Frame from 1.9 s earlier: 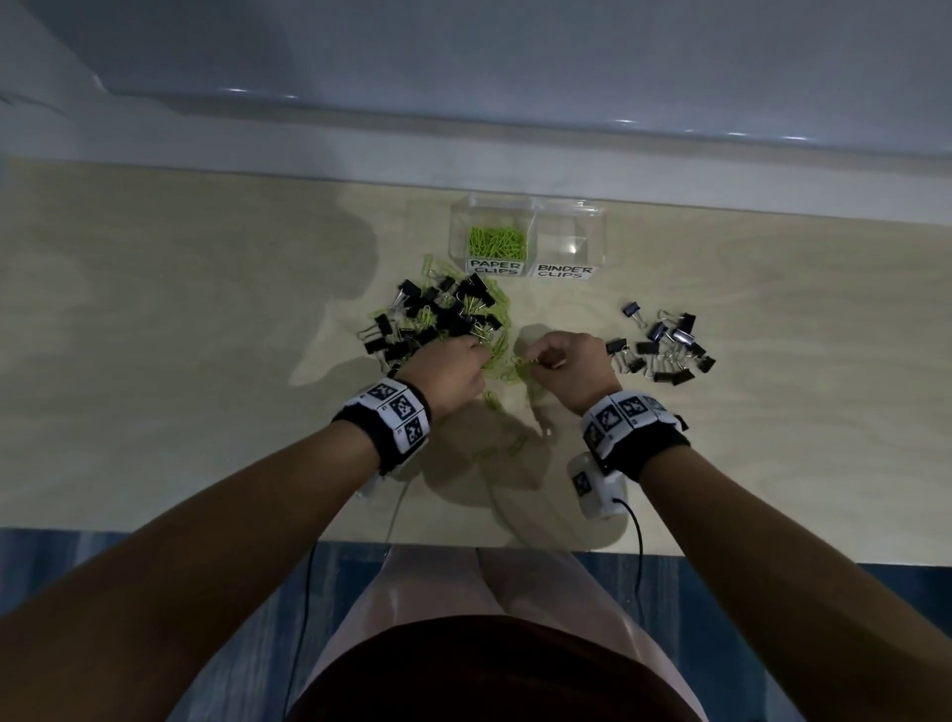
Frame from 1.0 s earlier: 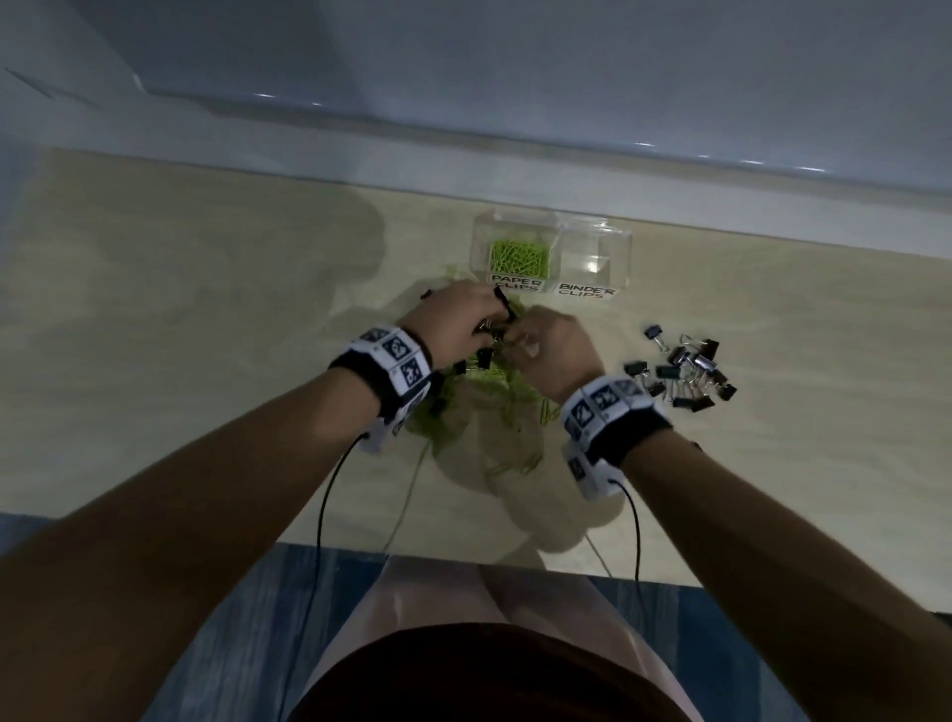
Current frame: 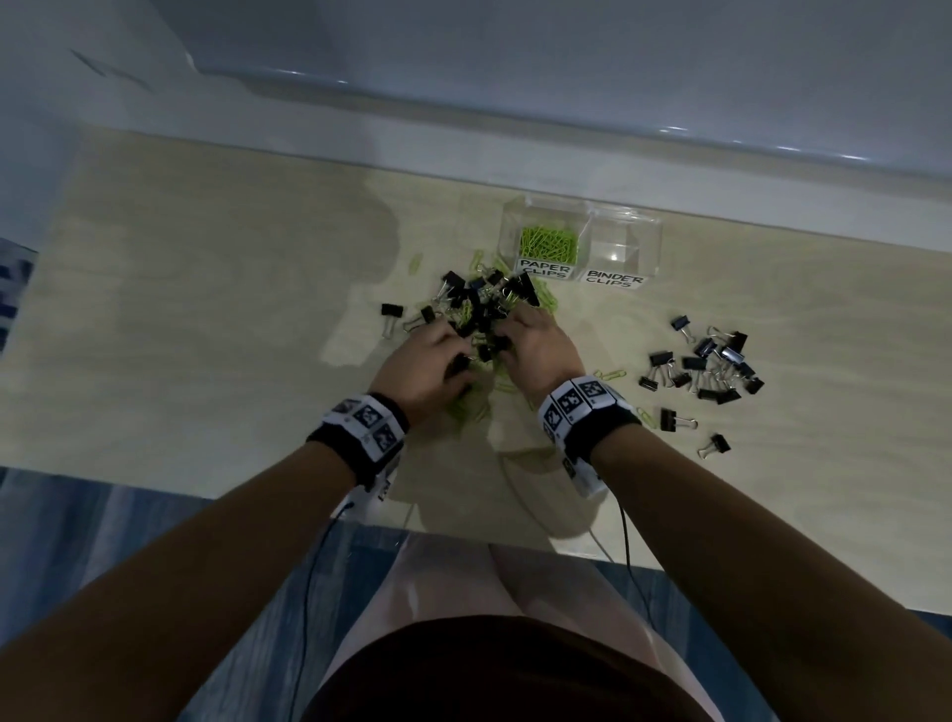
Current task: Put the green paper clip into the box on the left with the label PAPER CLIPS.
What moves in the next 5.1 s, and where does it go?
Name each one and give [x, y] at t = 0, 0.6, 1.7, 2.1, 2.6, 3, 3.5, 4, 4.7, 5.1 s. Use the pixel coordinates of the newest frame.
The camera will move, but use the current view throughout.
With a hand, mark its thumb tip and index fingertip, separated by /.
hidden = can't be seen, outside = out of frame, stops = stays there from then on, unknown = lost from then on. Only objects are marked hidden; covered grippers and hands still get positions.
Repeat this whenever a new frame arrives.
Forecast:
black binder clip: hidden hidden hidden hidden [453, 388] [422, 357] [401, 353] stops
bunch of green paper clips: hidden hidden hidden hidden hidden hidden hidden hidden [519, 359] [544, 247]
left hand: [472, 369]/[467, 350] [394, 331]/[401, 316] [446, 394]/[452, 375] [456, 376]/[457, 358] [453, 392]/[452, 370] [433, 365]/[435, 347] [460, 409]/[464, 370] [500, 398]/[497, 341] [509, 360]/[511, 354] [554, 257]/[551, 248]
right hand: [502, 352]/[500, 334] [610, 333]/[619, 322] [620, 341]/[625, 332] [493, 380]/[479, 358] [587, 328]/[589, 325] [660, 372]/[645, 362] [569, 407]/[550, 382] [546, 414]/[552, 378] [556, 372]/[546, 362] [591, 275]/[592, 263]

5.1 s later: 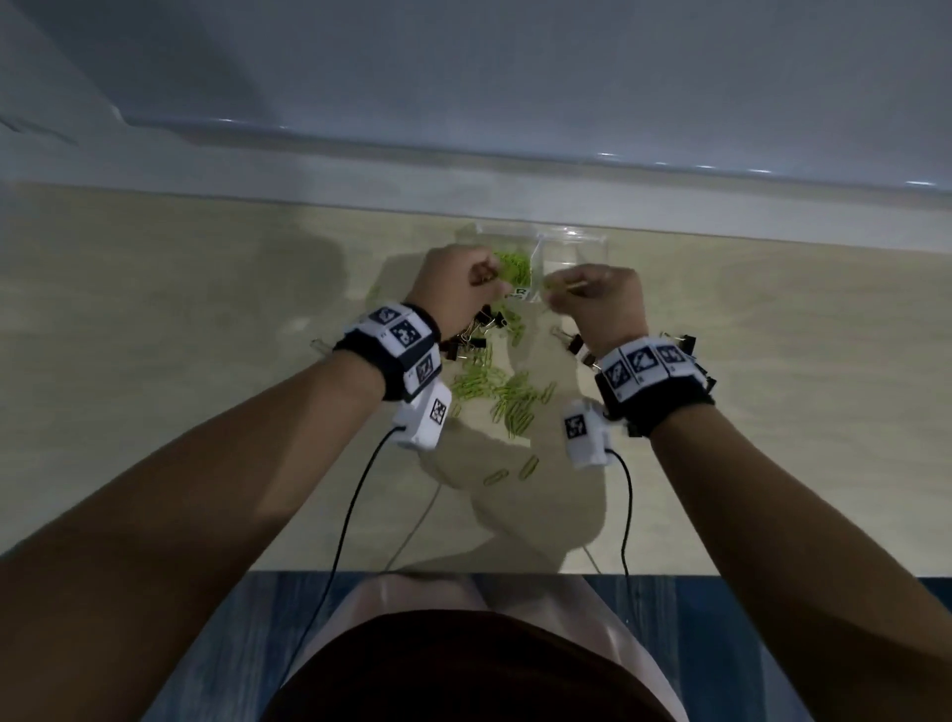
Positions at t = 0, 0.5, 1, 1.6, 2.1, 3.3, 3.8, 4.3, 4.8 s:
black binder clip: hidden hidden hidden hidden hidden [373, 332] [339, 317] stops
bunch of green paper clips: hidden hidden [487, 391] [481, 349] [501, 232] hidden hidden hidden hidden
left hand: [509, 283]/[505, 274] [496, 285]/[503, 266] [485, 402]/[482, 369] [481, 358]/[479, 350] [504, 233]/[503, 229] [374, 326]/[380, 313] [455, 375]/[457, 347] [435, 370]/[437, 355] [328, 344]/[341, 319]
right hand: [547, 296]/[546, 285] [533, 291]/[529, 269] [517, 417]/[504, 381] [537, 348]/[533, 346] [533, 255]/[523, 243] [501, 363]/[503, 355] [612, 350]/[612, 336] [493, 333]/[459, 312] [603, 350]/[595, 336]

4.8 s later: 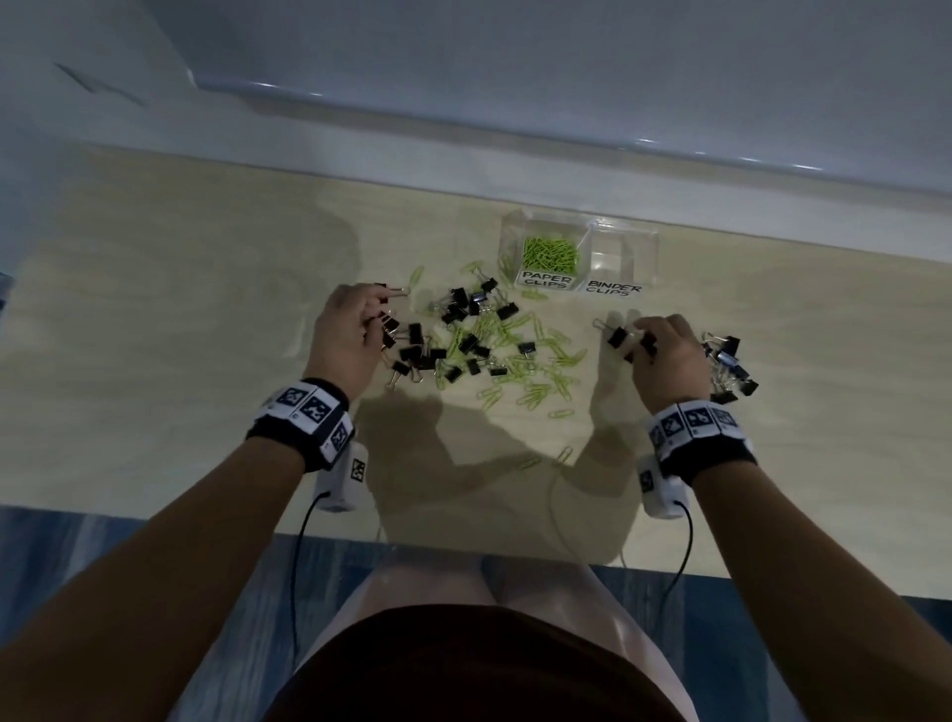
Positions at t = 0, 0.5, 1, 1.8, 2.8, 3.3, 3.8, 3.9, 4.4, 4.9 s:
black binder clip: hidden hidden hidden hidden [477, 372] [477, 372] [478, 375] [477, 374] [606, 347] hidden
left hand: [373, 318]/[388, 294] [504, 370]/[499, 364] [379, 323]/[383, 322] [526, 378]/[527, 361] [410, 344]/[426, 334] [409, 375]/[414, 354] [415, 364]/[425, 345] [432, 363]/[446, 338] [382, 326]/[397, 312] [454, 315]/[471, 286]
right hand: [645, 344]/[638, 330] [521, 343]/[529, 336] [604, 315]/[606, 315] [581, 350]/[583, 347] [484, 351]/[484, 344] [591, 361]/[594, 348] [486, 377]/[470, 361] [483, 379]/[476, 363] [582, 348]/[600, 336] [467, 346]/[467, 327]

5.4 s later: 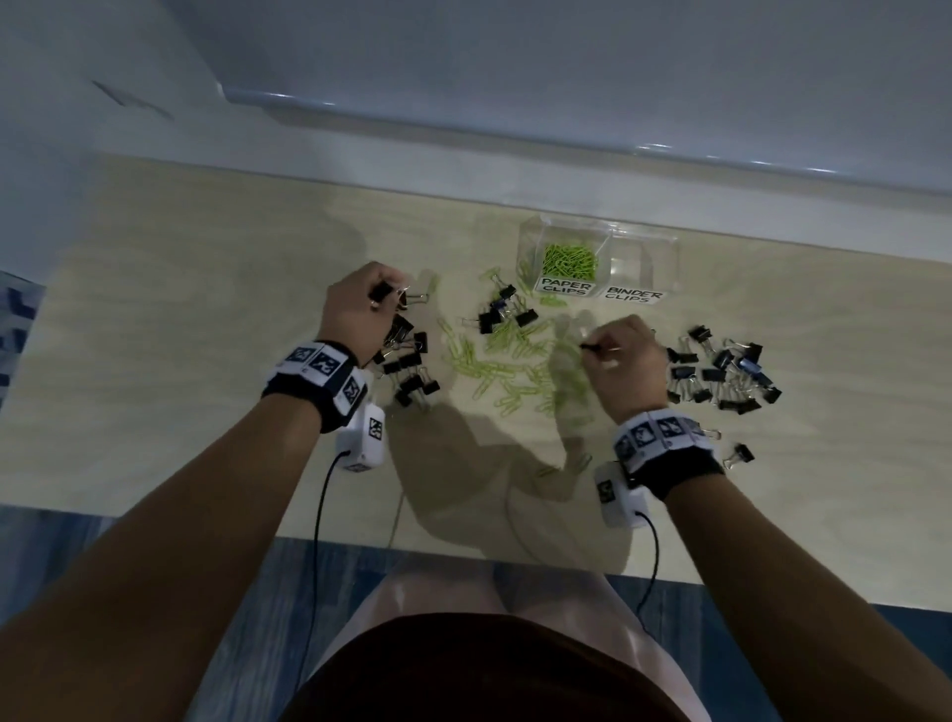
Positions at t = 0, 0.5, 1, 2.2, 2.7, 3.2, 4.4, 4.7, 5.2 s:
small black binder clip: hidden hidden hidden [452, 320] [454, 311] [418, 286] stops
black binder clip: hidden hidden hidden hidden [578, 347] [609, 329] stops
black binder clip: [525, 317] [525, 318] [578, 334] hidden hidden hidden hidden hidden hidden
bunch of green paper clips: hidden hidden hidden hidden hidden hidden [514, 366] [530, 369] [563, 279]
bunch of green paper clips: hidden hidden hidden hidden hidden hidden [562, 388] [555, 376] [610, 271]
left hand: [392, 293]/[403, 285] [489, 329]/[493, 306] [423, 305]/[420, 290] [389, 303]/[391, 292] [451, 317]/[458, 306] [456, 332]/[460, 317] [510, 402]/[504, 331] [526, 378]/[534, 358] [569, 292]/[568, 284]
right hand: [590, 354]/[589, 346] [535, 321]/[539, 312] [579, 339]/[578, 336] [513, 307]/[497, 293] [581, 350]/[575, 351] [543, 341]/[537, 311] [561, 416]/[560, 362] [565, 384]/[552, 370] [605, 277]/[605, 268]

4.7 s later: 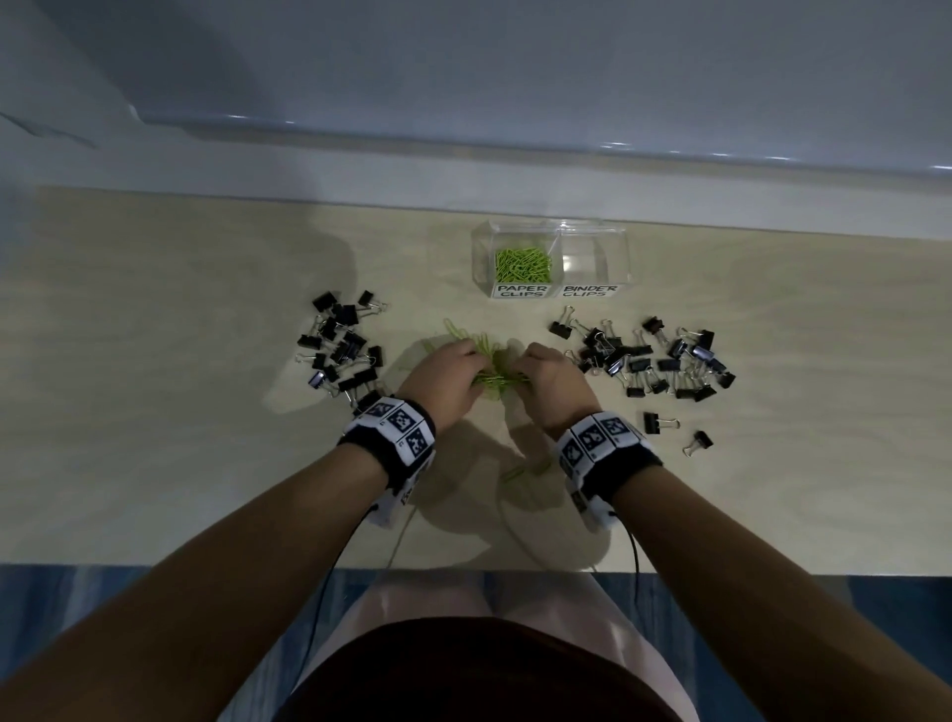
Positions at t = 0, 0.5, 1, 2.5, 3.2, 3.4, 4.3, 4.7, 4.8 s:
bunch of green paper clips: [486, 375] [507, 284] [540, 262] hidden hidden hidden hidden hidden hidden
bunch of green paper clips: [512, 380] [554, 272] hidden hidden hidden hidden hidden hidden hidden
bunch of green paper clips: hidden hidden hidden hidden hidden [522, 403] [523, 391] [553, 325] [549, 275]
left hand: [482, 384]/[490, 363] [513, 296]/[512, 288] [537, 269]/[537, 260] [527, 232]/[525, 230] [430, 393]/[427, 350] [453, 361]/[448, 325] [505, 392]/[503, 375] [506, 358]/[502, 355] [510, 320]/[506, 323]
right hand: [522, 387]/[508, 374] [549, 278]/[549, 269] [572, 330]/[560, 320] [545, 263]/[534, 244] [514, 404]/[496, 385] [534, 459]/[525, 387] [544, 396]/[537, 395] [554, 326]/[552, 325] [551, 274]/[549, 274]

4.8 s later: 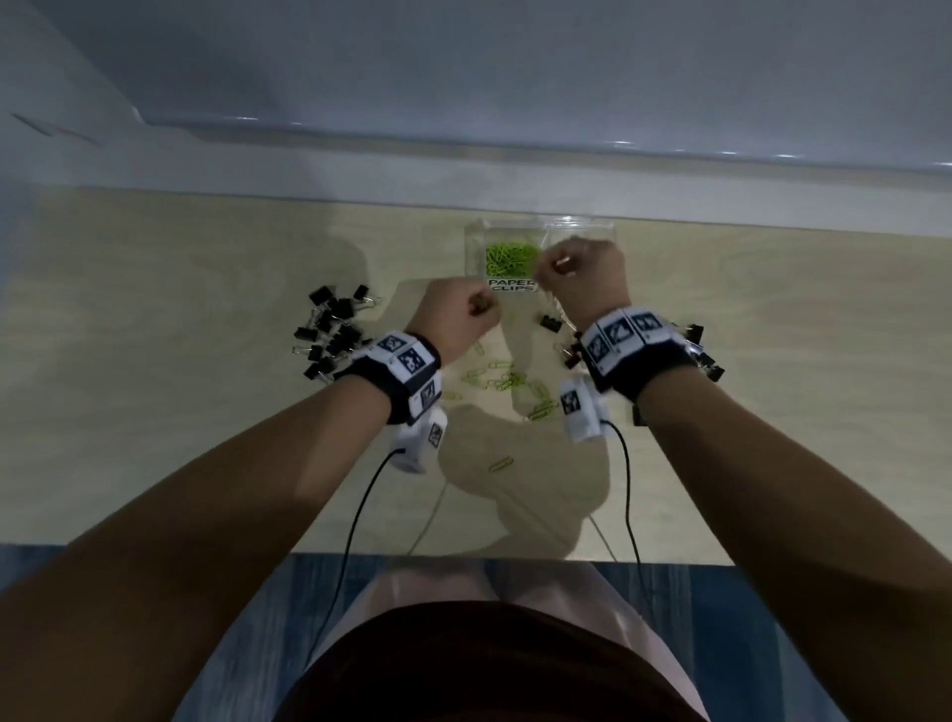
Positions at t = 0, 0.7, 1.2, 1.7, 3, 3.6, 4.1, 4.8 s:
bunch of green paper clips: hidden hidden [495, 386] [504, 381] [527, 278] hidden hidden hidden
left hand: [499, 313]/[495, 316] [496, 240]/[503, 232] [466, 397]/[460, 356] [485, 399]/[478, 352] [476, 364]/[470, 360] [507, 269]/[506, 250] [455, 403]/[450, 402] [503, 375]/[496, 372]
right hand: [539, 267]/[537, 268] [532, 332]/[519, 306] [535, 418]/[508, 378] [521, 396]/[514, 371] [521, 284]/[528, 276] [531, 370]/[504, 361] [514, 399]/[534, 383] [542, 379]/[545, 375]

